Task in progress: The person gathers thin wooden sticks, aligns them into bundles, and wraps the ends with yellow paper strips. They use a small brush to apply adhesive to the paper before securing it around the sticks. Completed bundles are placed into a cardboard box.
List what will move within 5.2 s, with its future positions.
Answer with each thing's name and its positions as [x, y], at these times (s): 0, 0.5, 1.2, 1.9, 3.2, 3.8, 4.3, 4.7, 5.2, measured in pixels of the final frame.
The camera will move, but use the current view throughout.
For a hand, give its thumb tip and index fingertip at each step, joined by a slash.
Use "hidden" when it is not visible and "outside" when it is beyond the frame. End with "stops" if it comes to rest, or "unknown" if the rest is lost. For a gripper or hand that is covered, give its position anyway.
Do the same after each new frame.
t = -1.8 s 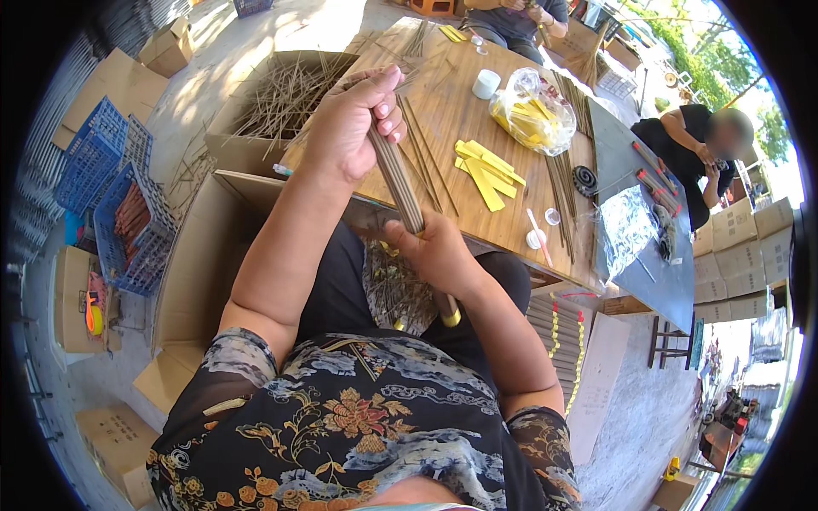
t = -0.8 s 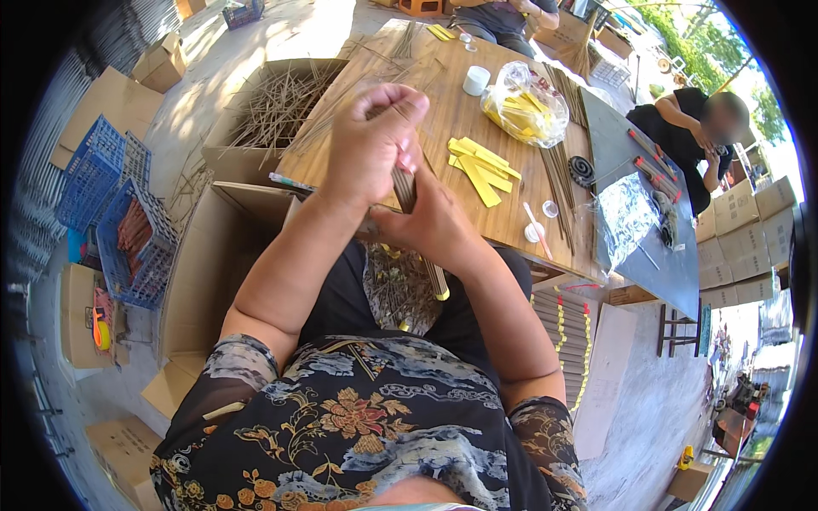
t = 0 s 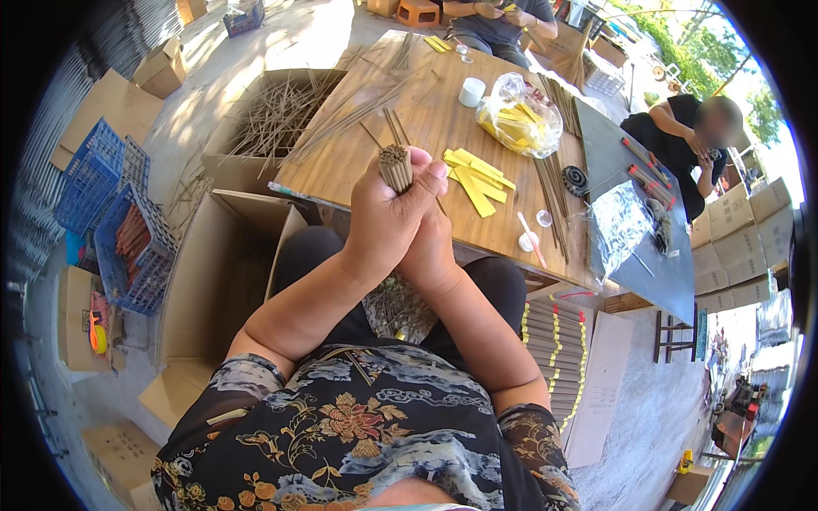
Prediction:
banded bundle of thin brown sticks: [397, 179] [415, 197] [365, 326] [361, 294] [327, 235] [328, 233] [330, 230] [329, 231] [328, 241]
left hand: [437, 173]/[426, 165] [456, 200]/[454, 171] [425, 292]/[428, 299] [411, 254]/[408, 281] [364, 197]/[364, 222] [364, 200]/[366, 224] [364, 200]/[366, 224] stops
right hand: [386, 213]/[390, 182] [458, 226]/[489, 169] [425, 297]/[424, 269] [436, 255]/[432, 235] [505, 284]/[462, 256] [506, 291]/[467, 262] [503, 279]/[463, 259] [468, 182]/[464, 198] [472, 187]/[478, 192]

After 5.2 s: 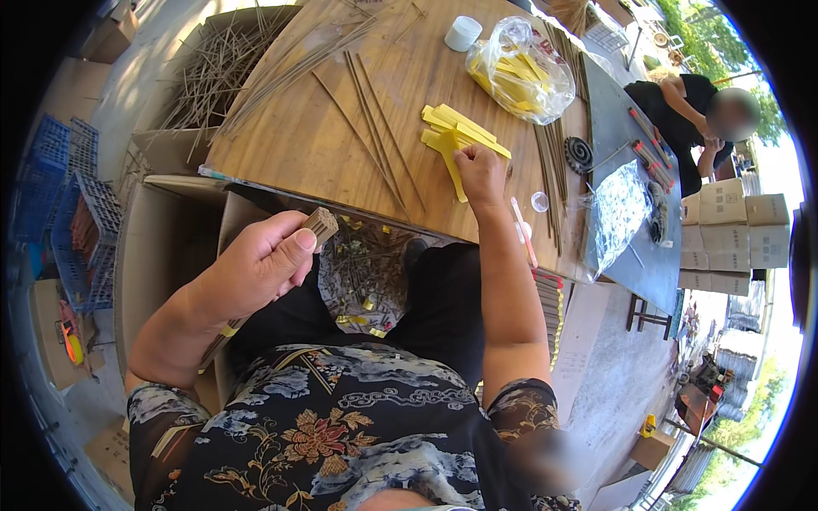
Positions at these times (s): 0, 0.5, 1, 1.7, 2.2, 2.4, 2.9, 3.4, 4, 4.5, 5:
banded bundle of thin brown sticks: [262, 289] [265, 314] [273, 350] [279, 353] [284, 351] [285, 350] [290, 353] [311, 366] [330, 378] stops
yellow paper strip: [454, 166] [468, 155] [332, 300] [327, 289] [330, 291] [334, 289] [332, 267] [330, 293] [374, 341] [397, 354] [394, 372]
left hand: [312, 232]/[315, 255] [322, 254]/[317, 279] [324, 288]/[332, 298] [319, 300]/[343, 278] [317, 294]/[343, 297] [320, 292]/[344, 304] [331, 304]/[337, 257] [353, 336]/[353, 251] [382, 359]/[374, 273] [380, 353]/[386, 283] [365, 328]/[398, 295]
right hand: [456, 154]/[463, 160] [469, 148]/[467, 140] [348, 304]/[350, 299] [336, 294]/[353, 290] [339, 306]/[348, 303] [341, 305]/[355, 299] [351, 307]/[360, 302] [372, 337]/[352, 314] [394, 370]/[383, 348] [405, 363]/[386, 353] [408, 370]/[382, 367]

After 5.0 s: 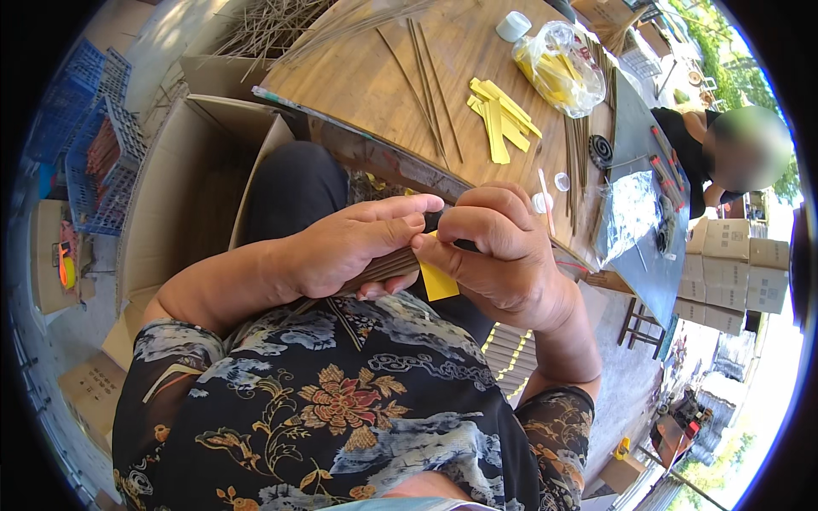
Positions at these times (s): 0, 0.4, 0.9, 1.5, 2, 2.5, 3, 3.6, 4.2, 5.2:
banded bundle of thin brown sticks: [371, 272] [367, 276] [370, 220] [414, 243] [415, 287] [445, 296] [529, 260] [522, 203] [505, 198] [472, 199]
yellow paper strip: [436, 271] [434, 277] [416, 219] [424, 243] [423, 289] [457, 286] [530, 253] [546, 180] [531, 177] [512, 141]
small flat glue applicator: [547, 202] [547, 202] [547, 202] [547, 202] [547, 202] [547, 202] [547, 202] [551, 199] [560, 215] [544, 190]
left hand: [421, 215]/[442, 210] [430, 224]/[459, 229] [410, 212]/[406, 143] [419, 247]/[430, 225] [428, 274]/[444, 286] [468, 276]/[471, 259] [546, 263]/[525, 254] [555, 169]/[539, 172] [534, 167]/[531, 173] [498, 111]/[521, 150]
right hand: [451, 269]/[434, 250] [445, 274]/[437, 266] [428, 298]/[474, 213] [430, 270]/[443, 251] [433, 321]/[457, 270] [456, 321]/[478, 254] [518, 293]/[542, 224] [548, 212]/[549, 214] [562, 223]/[559, 223] [549, 209]/[541, 198]

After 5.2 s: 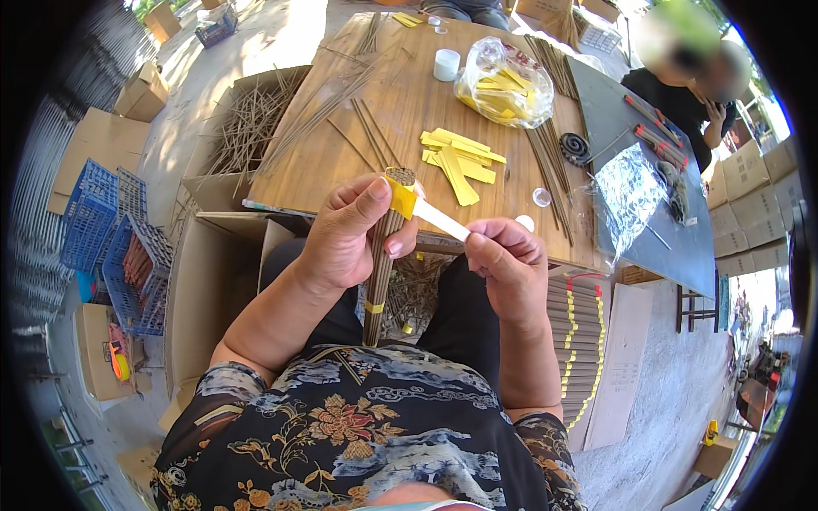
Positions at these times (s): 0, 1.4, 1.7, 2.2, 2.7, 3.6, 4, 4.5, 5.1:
banded bundle of thin brown sticks: [381, 262] [363, 262] [364, 262] [365, 259] [383, 249] [417, 246] [394, 294] [387, 298] [381, 288]
yellow paper strip: [401, 198] [372, 191] [370, 197] [375, 187] [387, 178] [450, 223] [422, 244] [412, 254] [406, 244]
small flat glue applicator: [454, 227] [419, 218] [421, 213] [420, 220] [545, 215] [526, 227] stops
left hand: [370, 181]/[420, 200] [343, 178]/[395, 190] [347, 185]/[398, 193] [347, 178]/[395, 184] [360, 167]/[406, 183] [442, 222]/[446, 205] [398, 239]/[439, 243] [387, 231]/[448, 246] [385, 214]/[435, 233]
right hand: [478, 240]/[468, 232] [446, 252]/[445, 225] [447, 246]/[450, 220] [447, 251]/[450, 225] [548, 237]/[552, 230] [446, 259]/[476, 186] [410, 271]/[413, 219] [416, 274]/[408, 223] [422, 250]/[406, 211]

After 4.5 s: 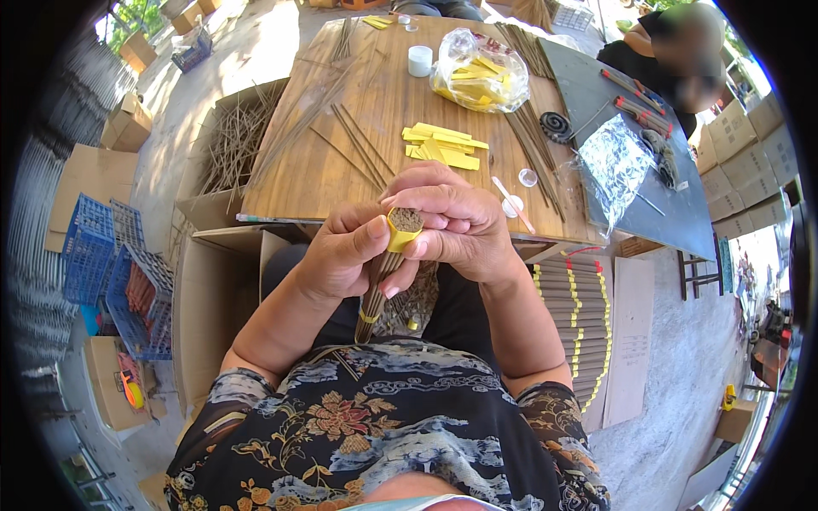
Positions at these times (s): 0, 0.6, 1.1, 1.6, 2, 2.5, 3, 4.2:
banded bundle of thin brown sticks: [381, 281] [374, 273] [346, 229] [346, 214] [418, 189] [600, 329] [565, 332] hidden
yellow paper strip: [400, 236] [393, 227] [353, 137] [286, 83] [382, 16] [652, 308] hidden hidden
left hand: [373, 216]/[434, 226] [370, 201]/[421, 215] [327, 129]/[373, 128] [285, 85]/[316, 86] [369, 105]/[394, 90] [393, 176]/[395, 171] [387, 166]/[384, 160] [446, 356]/[453, 351]
right hand: [406, 256]/[393, 207] [409, 231]/[390, 196] [405, 199]/[391, 152] [367, 253]/[357, 245] [437, 236]/[419, 236] [591, 329]/[588, 329] [561, 324]/[559, 334] [232, 387]/[236, 382]

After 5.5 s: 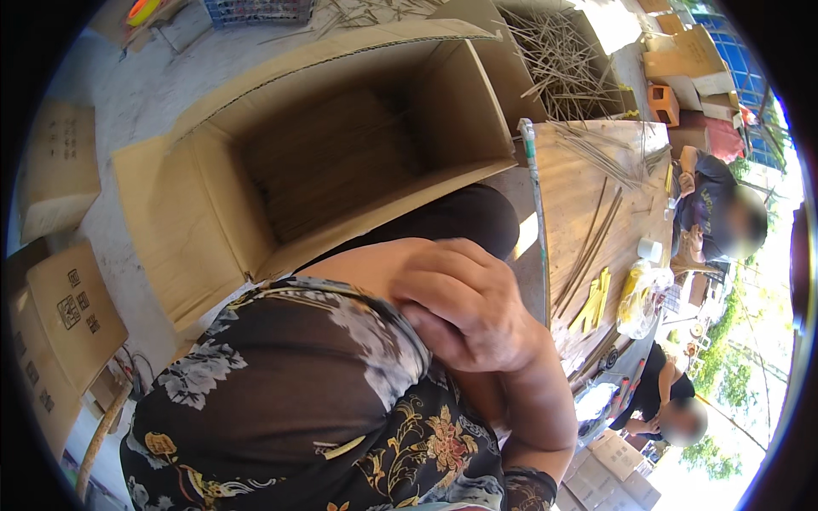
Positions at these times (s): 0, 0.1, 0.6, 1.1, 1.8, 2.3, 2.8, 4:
bunch of loose brown sticks: hidden hidden hidden hidden hidden [329, 184] [349, 174] [621, 162]
left hand: [473, 371]/[473, 369] [474, 369]/[473, 367] [479, 366]/[476, 363] [465, 136]/[469, 136] [334, 190]/[331, 183] [336, 194]/[335, 188] [336, 189]/[338, 180] [685, 128]/[671, 124]
right hand: [402, 312]/[406, 290] [413, 320]/[419, 298] [403, 294]/[414, 279] [598, 332]/[580, 333] [535, 323]/[527, 329] [528, 325]/[520, 330] [528, 329]/[523, 334] [564, 256]/[569, 247]

